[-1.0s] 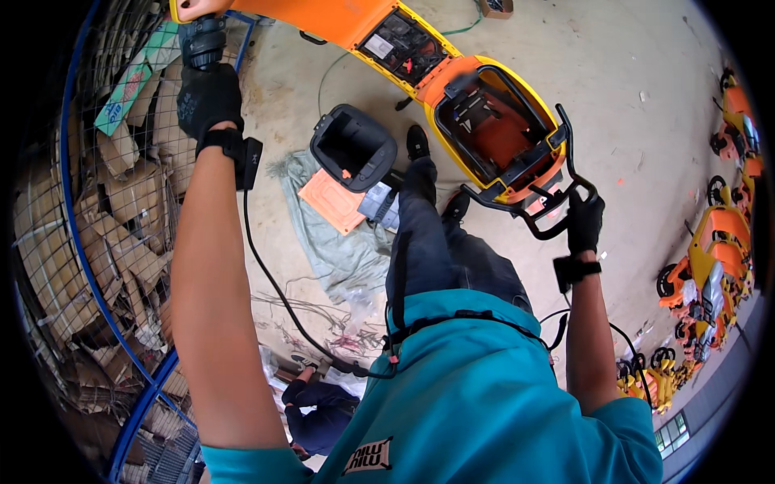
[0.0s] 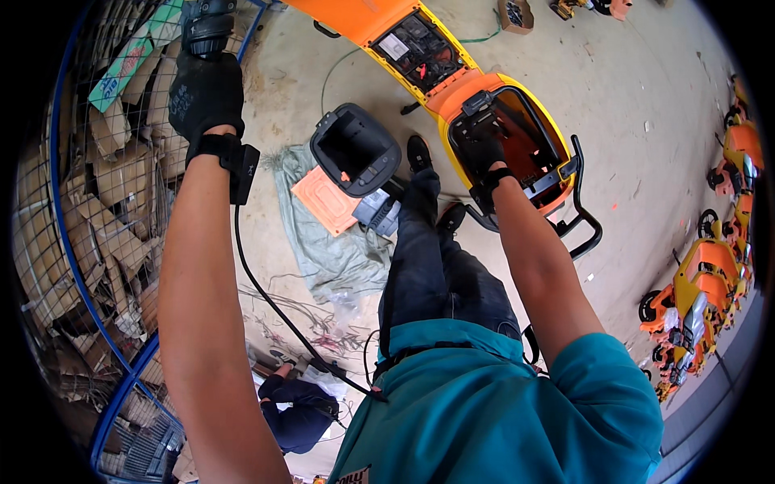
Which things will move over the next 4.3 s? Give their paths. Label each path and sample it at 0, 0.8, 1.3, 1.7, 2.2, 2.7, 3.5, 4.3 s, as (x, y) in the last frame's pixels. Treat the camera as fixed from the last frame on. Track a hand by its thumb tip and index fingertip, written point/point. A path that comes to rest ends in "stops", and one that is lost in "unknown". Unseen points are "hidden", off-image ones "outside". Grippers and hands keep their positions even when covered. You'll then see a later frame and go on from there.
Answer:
black plastic seat storage bucket: (355, 149) (355, 149) (355, 149) (355, 149) (355, 149) (355, 149) (355, 149) (330, 137)
blue and black power screwdriver: hidden (473, 160) (417, 202) (433, 196) (452, 192) (451, 177) hidden hidden
left hand: (222, 50)/(206, 52) (223, 48)/(207, 51) (224, 48)/(205, 52) (220, 45)/(203, 53) (217, 47)/(202, 59) (217, 49)/(199, 57) (196, 71)/(186, 64) (203, 61)/(185, 69)
right hand: (464, 141)/(468, 139) (470, 185)/(470, 183) (433, 212)/(435, 207) (436, 214)/(433, 210) (462, 192)/(467, 186) (455, 194)/(458, 194) (395, 188)/(395, 188) (371, 171)/(370, 173)

